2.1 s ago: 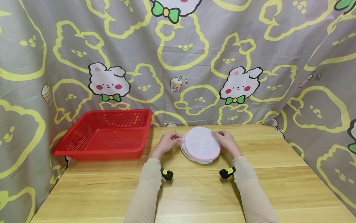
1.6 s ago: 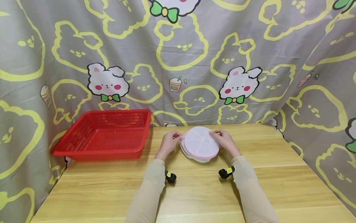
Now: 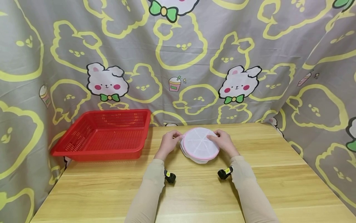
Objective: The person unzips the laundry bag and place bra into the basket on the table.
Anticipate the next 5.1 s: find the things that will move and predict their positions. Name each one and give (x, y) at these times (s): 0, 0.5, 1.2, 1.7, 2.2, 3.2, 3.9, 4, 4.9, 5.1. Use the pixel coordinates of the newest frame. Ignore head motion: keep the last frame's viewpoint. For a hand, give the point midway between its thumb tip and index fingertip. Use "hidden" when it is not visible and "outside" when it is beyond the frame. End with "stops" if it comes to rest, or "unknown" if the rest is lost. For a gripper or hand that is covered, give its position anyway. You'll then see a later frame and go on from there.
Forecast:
left hand: (182, 137) (182, 137) (182, 138) (183, 139) (184, 139) (185, 143) (186, 147) (186, 146) (182, 141) (182, 140)

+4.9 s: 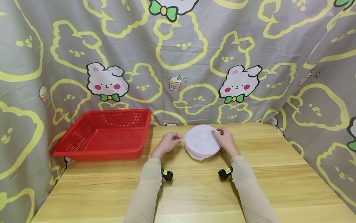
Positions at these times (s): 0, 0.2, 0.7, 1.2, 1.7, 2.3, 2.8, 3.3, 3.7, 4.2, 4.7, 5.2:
left hand: (183, 141) (182, 140) (182, 139) (182, 139) (182, 139) (182, 139) (182, 139) (183, 140) (183, 141) (184, 142) (186, 144) (188, 146)

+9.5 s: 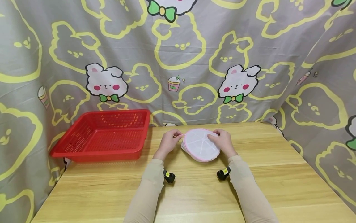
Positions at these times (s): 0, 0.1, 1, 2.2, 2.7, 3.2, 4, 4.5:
left hand: (183, 136) (183, 136) (184, 137) (187, 140) (188, 143) (187, 141) (182, 138) (179, 135)
right hand: (211, 136) (211, 136) (214, 134) (217, 134) (217, 134) (218, 132) (218, 131) (214, 132)

